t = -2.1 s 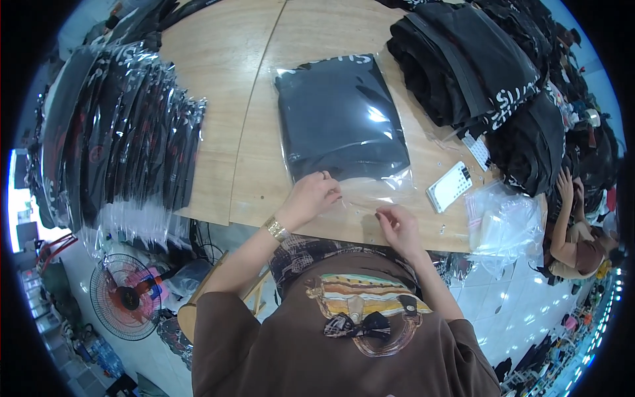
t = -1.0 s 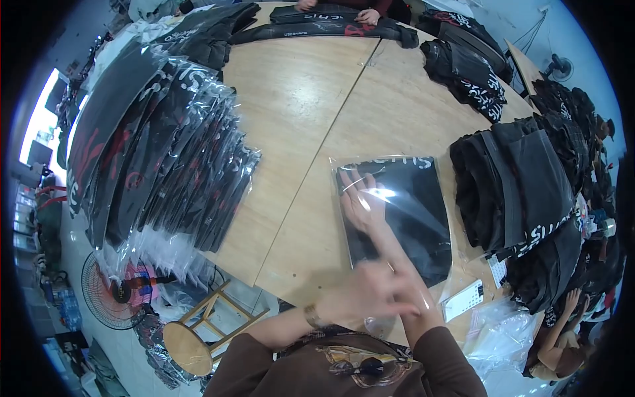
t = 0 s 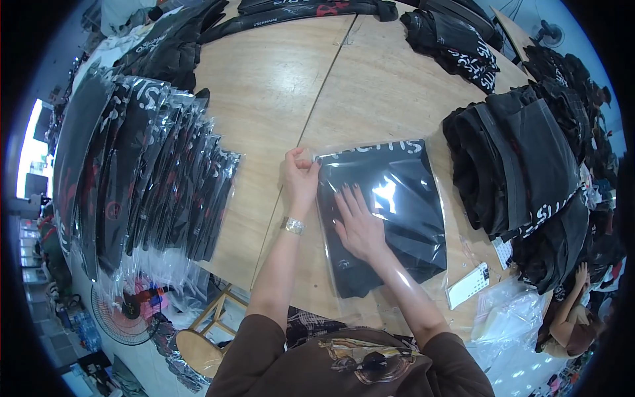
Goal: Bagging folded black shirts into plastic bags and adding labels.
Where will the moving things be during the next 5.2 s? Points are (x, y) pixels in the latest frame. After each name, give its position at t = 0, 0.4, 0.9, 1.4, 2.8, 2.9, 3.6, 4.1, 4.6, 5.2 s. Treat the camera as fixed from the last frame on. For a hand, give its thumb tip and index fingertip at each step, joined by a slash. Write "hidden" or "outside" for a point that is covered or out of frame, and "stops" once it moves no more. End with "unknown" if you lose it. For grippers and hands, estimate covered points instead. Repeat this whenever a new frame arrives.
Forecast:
folded black shirt in clear plastic bag: (382, 213) (385, 205) (380, 194) (382, 196) (382, 198) (375, 193) (378, 199) stops
left hand: (317, 164)/(302, 153) (329, 265)/(330, 265) (311, 272)/(313, 272) (309, 270)/(318, 274) (309, 267)/(313, 270) (300, 268)/(304, 270) (299, 268)/(304, 267) (293, 269)/(295, 269) (298, 245)/(297, 250) (306, 242)/(294, 227)
right hand: (336, 224)/(335, 197) (346, 233)/(349, 206) (346, 270)/(346, 251) (324, 284)/(324, 278) (408, 283)/(408, 280) (492, 285)/(492, 278) (435, 276)/(434, 268) (427, 281)/(425, 273) (430, 253)/(427, 258) (433, 241)/(444, 227)

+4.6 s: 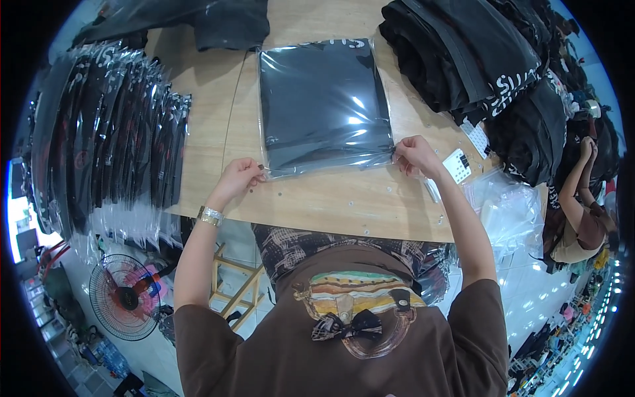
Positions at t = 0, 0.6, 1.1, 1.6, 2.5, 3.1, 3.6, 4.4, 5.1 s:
folded black shirt in clear plastic bag: (324, 106) (324, 103) (322, 104) (368, 77) (353, 113) (353, 113) (353, 113) (342, 111) (141, 320)
white sticker sheets with binder clip: (451, 171) (451, 171) (451, 171) (451, 171) (457, 179) (450, 181) stops
left hand: (260, 168)/(260, 174) (264, 159)/(249, 147) (275, 136)/(249, 120) (260, 123)/(256, 123) (432, 142)/(426, 156) (439, 182)/(432, 184) (438, 188)/(435, 186) (318, 129)/(312, 135) (73, 338)/(66, 322)
right hand: (398, 150)/(396, 157) (395, 134)/(403, 118) (382, 127)/(395, 113) (383, 36)/(391, 33) (452, 189)/(470, 186) (446, 196)/(449, 191) (453, 192)/(453, 188) (359, 174)/(355, 158) (325, 134)/(317, 119)

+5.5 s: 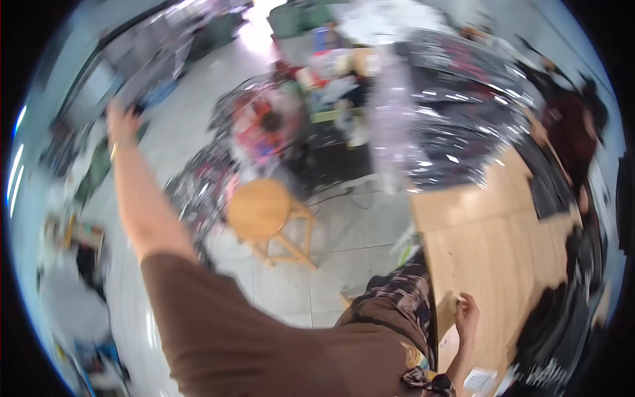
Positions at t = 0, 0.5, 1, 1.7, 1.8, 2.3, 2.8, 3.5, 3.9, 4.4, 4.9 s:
folded black shirt with white lettering: (563, 332) (563, 332) (563, 332) (561, 345) (562, 342) (557, 334) (548, 337) (487, 280) (484, 274) (483, 269) (487, 268)
left hand: (121, 94)/(127, 91) (356, 34)/(331, 23) (522, 325)/(528, 319) (573, 301)/(570, 298) (570, 300)/(567, 297) (578, 296)/(579, 289) (566, 301)/(567, 294) (450, 299)/(467, 290) (477, 272)/(479, 268) (478, 274)/(475, 263) (470, 272)/(475, 268)
right hand: (460, 303)/(461, 294) (450, 328)/(455, 323) outside (561, 319)/(558, 313) (565, 314)/(562, 307) (541, 328)/(537, 326) (516, 348)/(516, 345) (476, 319)/(489, 315) (484, 298)/(488, 293) (478, 284)/(491, 277) (483, 293)/(489, 283)

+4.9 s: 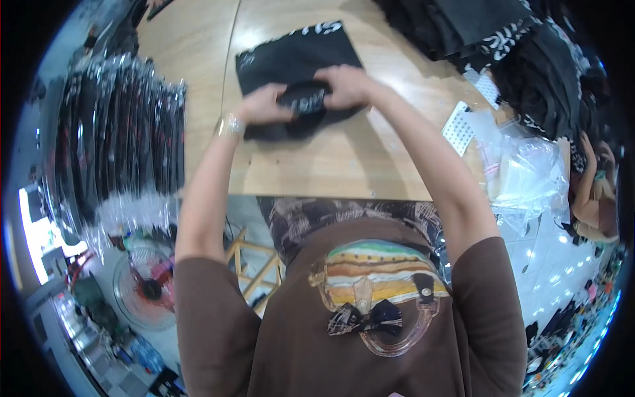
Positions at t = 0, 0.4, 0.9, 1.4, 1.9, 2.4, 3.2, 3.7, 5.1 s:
folded black shirt with white lettering: (300, 79) (315, 101) (310, 107) stops
clear plastic bag: hidden hidden (514, 178) (513, 171) (523, 160) (548, 166) (282, 26) (293, 80) (289, 57)
left hand: (291, 116)/(291, 102) (310, 108)/(305, 73) (319, 124)/(314, 91) (313, 122)/(309, 90) (318, 130)/(306, 98) (321, 134)/(312, 98) (245, 69)/(228, 53) (241, 112)/(233, 107) (310, 84)/(310, 85)
right hand: (328, 100)/(320, 83) (348, 190)/(341, 171) (532, 227)/(533, 226) (547, 195)/(547, 198) (565, 163)/(566, 165) (602, 112)/(599, 117) (370, 2)/(369, 7) (362, 96)/(359, 92) (368, 75)/(371, 52)

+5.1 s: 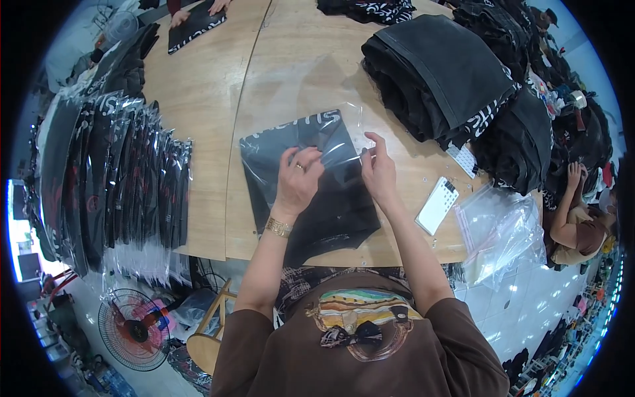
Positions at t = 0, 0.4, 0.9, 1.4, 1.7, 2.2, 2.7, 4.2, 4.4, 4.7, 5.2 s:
folded black shirt with white lettering: (310, 187) (310, 187) (310, 187) (310, 187) (310, 187) (310, 187) (310, 187) (307, 207) (313, 205) (311, 197) (315, 187)
clear plastic bag: (298, 134) (276, 132) (290, 117) (288, 72) (302, 72) (289, 76) (244, 91) (262, 98) (257, 99) stops
left hand: (315, 163)/(316, 166) (304, 175)/(311, 154) (283, 165)/(283, 143) (295, 114)/(282, 75) (301, 107)/(294, 69) (291, 128)/(270, 91) (257, 140)/(250, 116) (224, 167)/(224, 149) (225, 173)/(226, 155) (229, 177)/(209, 162) (244, 165)/(216, 160)
right hand: (365, 155)/(369, 133) (349, 157)/(357, 140) (353, 153)/(356, 148) (343, 100)/(342, 97) (348, 108)/(355, 107) (335, 113)/(337, 112) (313, 111)/(313, 109) (251, 168)/(250, 164) (253, 171)/(252, 166) (246, 173)/(242, 164) (324, 116)/(327, 95)

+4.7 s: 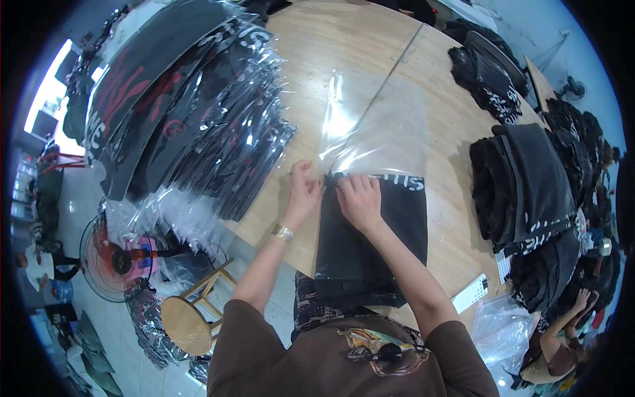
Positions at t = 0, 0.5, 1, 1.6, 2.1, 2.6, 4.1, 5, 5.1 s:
folded black shirt with white lettering: (372, 238) (378, 231) (378, 231) (378, 231) (378, 231) (378, 231) (399, 166) (407, 189) (404, 191)
clear plastic bag: (377, 127) (382, 128) (397, 131) (405, 149) (403, 144) (400, 183) (403, 177) (410, 203) (408, 205)
left hand: (315, 183)/(306, 159) (336, 181)/(314, 161) (334, 180)/(329, 184) (339, 203)/(339, 211) (348, 190)/(349, 198) (326, 223)/(321, 228) (335, 224)/(334, 230) (343, 220)/(337, 211) (339, 244)/(333, 245)
right hand: (340, 192)/(342, 181) (426, 179)/(439, 165) (431, 188)/(431, 191) (444, 215)/(441, 217) (443, 217)/(441, 220) (435, 256)/(434, 259) (442, 242)/(439, 244) (411, 250)/(416, 240) (379, 255)/(380, 250)

